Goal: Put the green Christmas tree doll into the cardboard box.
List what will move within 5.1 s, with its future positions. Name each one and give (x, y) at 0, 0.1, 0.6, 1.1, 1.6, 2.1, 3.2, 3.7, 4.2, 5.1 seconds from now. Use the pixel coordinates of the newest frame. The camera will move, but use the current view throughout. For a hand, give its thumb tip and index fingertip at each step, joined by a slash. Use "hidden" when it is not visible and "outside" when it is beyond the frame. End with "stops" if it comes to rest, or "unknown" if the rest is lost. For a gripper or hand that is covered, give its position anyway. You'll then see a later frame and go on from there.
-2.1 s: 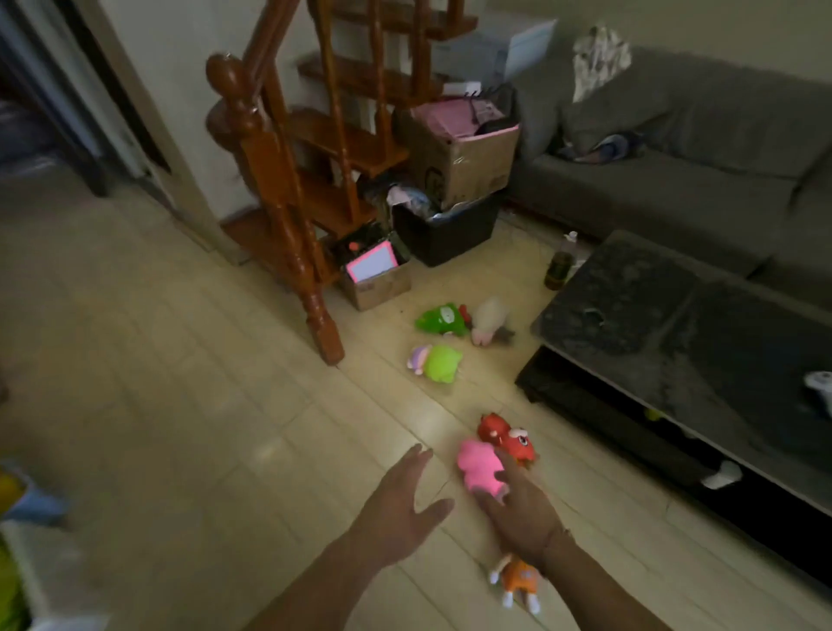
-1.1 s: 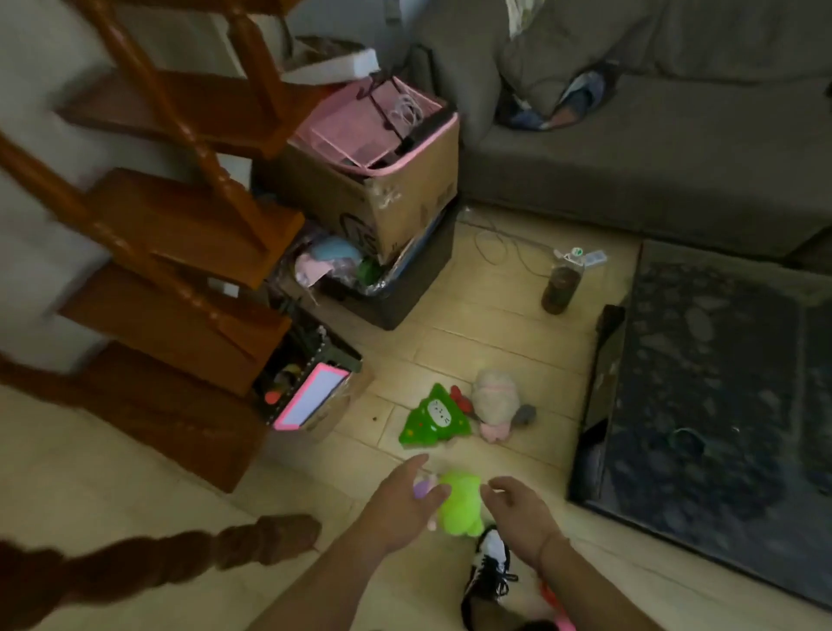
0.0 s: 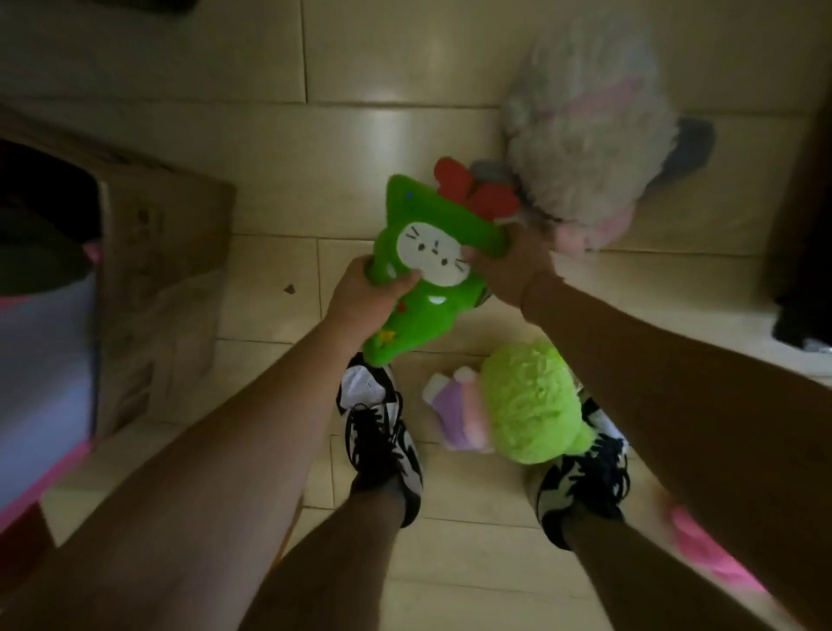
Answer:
green Christmas tree plush: (429, 264) (432, 271) hidden hidden hidden hidden outside outside outside outside

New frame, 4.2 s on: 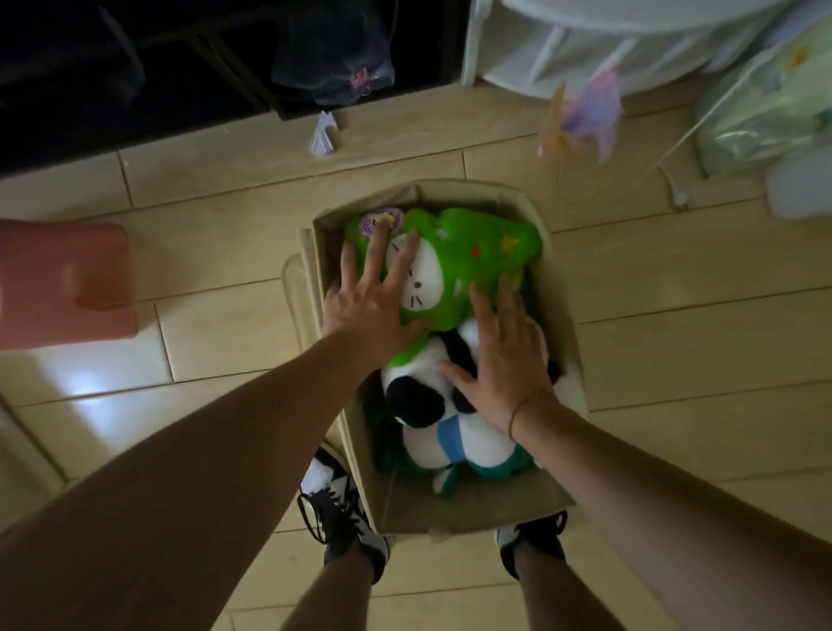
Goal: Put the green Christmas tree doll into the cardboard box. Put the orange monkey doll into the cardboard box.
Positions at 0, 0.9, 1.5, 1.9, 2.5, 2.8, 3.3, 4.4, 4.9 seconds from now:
green Christmas tree plush: (449, 263) (424, 261) stops
orange monkey doll: outside outside outside outside outside outside hidden hidden (507, 474)

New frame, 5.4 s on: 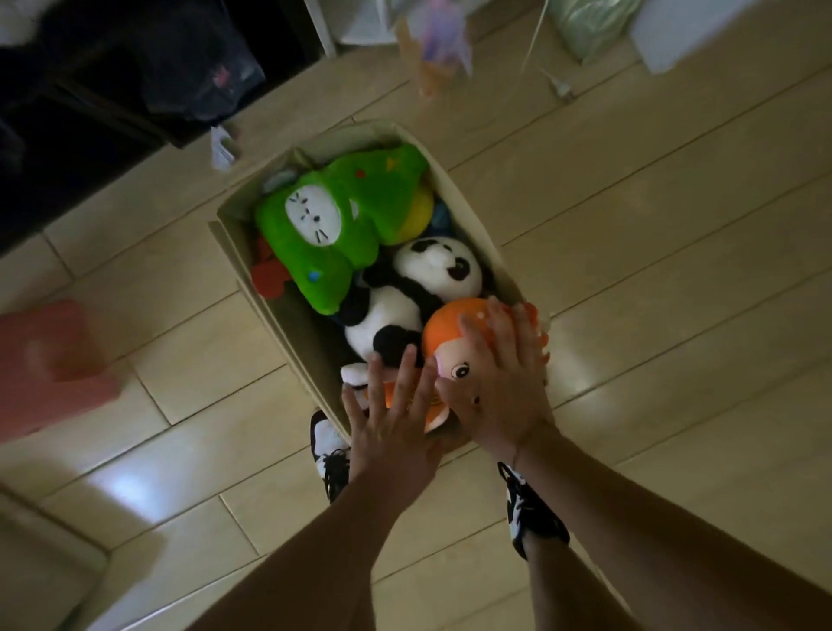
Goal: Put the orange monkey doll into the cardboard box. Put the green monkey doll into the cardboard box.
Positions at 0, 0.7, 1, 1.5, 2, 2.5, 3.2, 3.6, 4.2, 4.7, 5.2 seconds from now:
orange monkey doll: (449, 364) (450, 382) (448, 386) (445, 387) (451, 386) (449, 376) hidden hidden hidden hidden hidden
left hand: (453, 435)/(428, 357) (420, 452)/(418, 392) (419, 453)/(423, 390) (428, 468)/(422, 388) (419, 456)/(423, 385) (420, 441)/(428, 376) unknown
right hand: (438, 376)/(465, 319) (472, 392)/(476, 350) (519, 320)/(551, 294) (483, 358)/(492, 315) (479, 326)/(488, 293) (455, 386)/(458, 326) unknown

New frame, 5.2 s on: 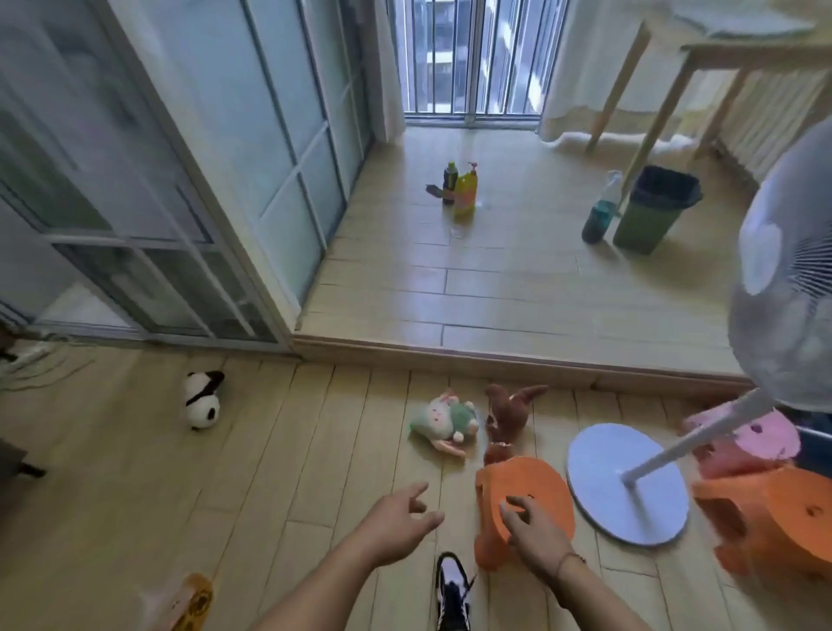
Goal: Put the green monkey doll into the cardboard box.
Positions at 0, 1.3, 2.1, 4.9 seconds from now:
pale green hooded plush doll: (445, 422) (445, 422) (455, 377) outside
left hand: (443, 513)/(425, 481) (424, 386)/(419, 385) (451, 351)/(437, 366) outside
right hand: (496, 506)/(501, 511) (462, 400)/(464, 402) (463, 391)/(469, 395) outside

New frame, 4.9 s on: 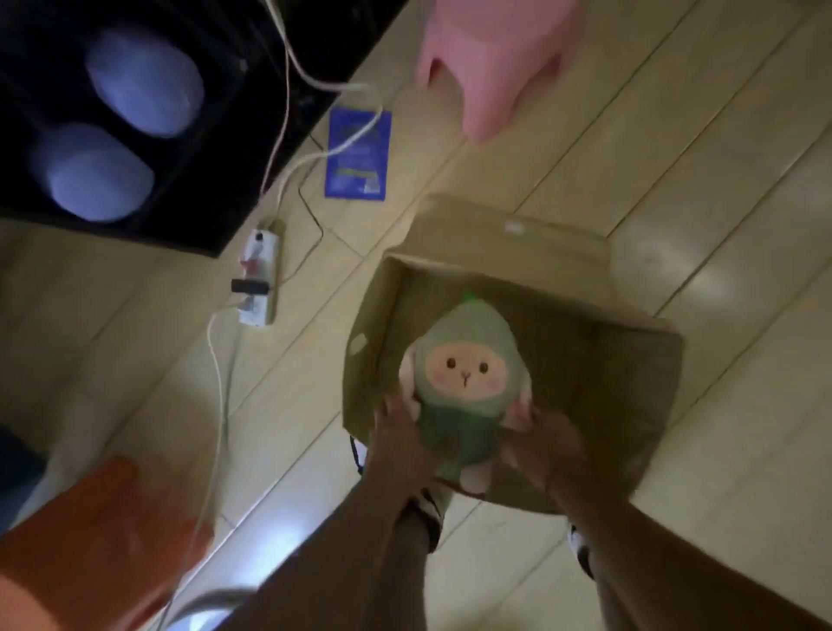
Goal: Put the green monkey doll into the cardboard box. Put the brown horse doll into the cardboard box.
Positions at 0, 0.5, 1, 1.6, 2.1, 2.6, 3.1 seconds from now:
pale green hooded plush doll: (465, 390) (428, 348) (430, 361) stops
left hand: (460, 427)/(404, 383) (419, 392)/(375, 355) unknown
right hand: (491, 429)/(502, 435) (463, 396)/(466, 392) outside unknown

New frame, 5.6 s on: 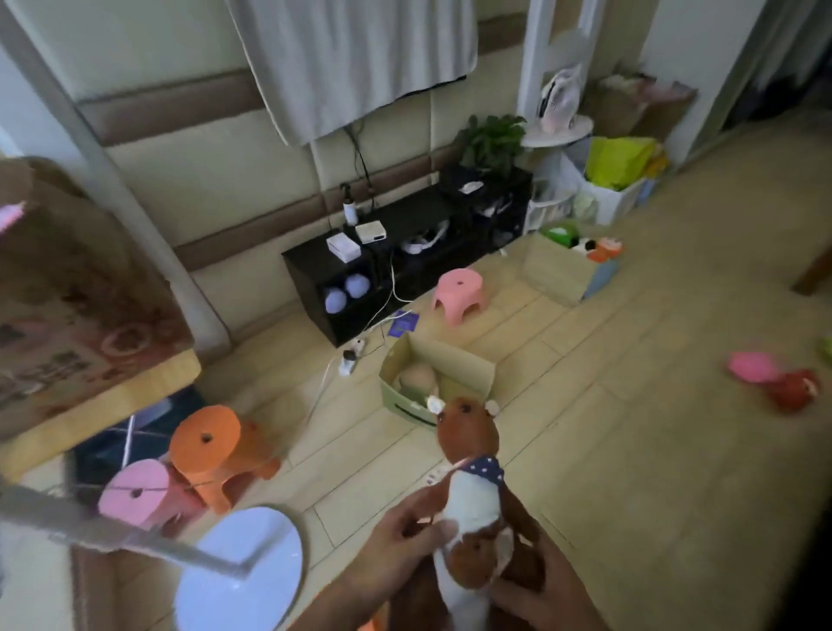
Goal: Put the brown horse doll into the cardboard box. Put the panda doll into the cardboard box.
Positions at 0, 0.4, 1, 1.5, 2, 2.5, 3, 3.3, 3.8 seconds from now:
brown horse plush with white belly: hidden (487, 364) (463, 311) (443, 380) (442, 382) (468, 327) hidden hidden hidden

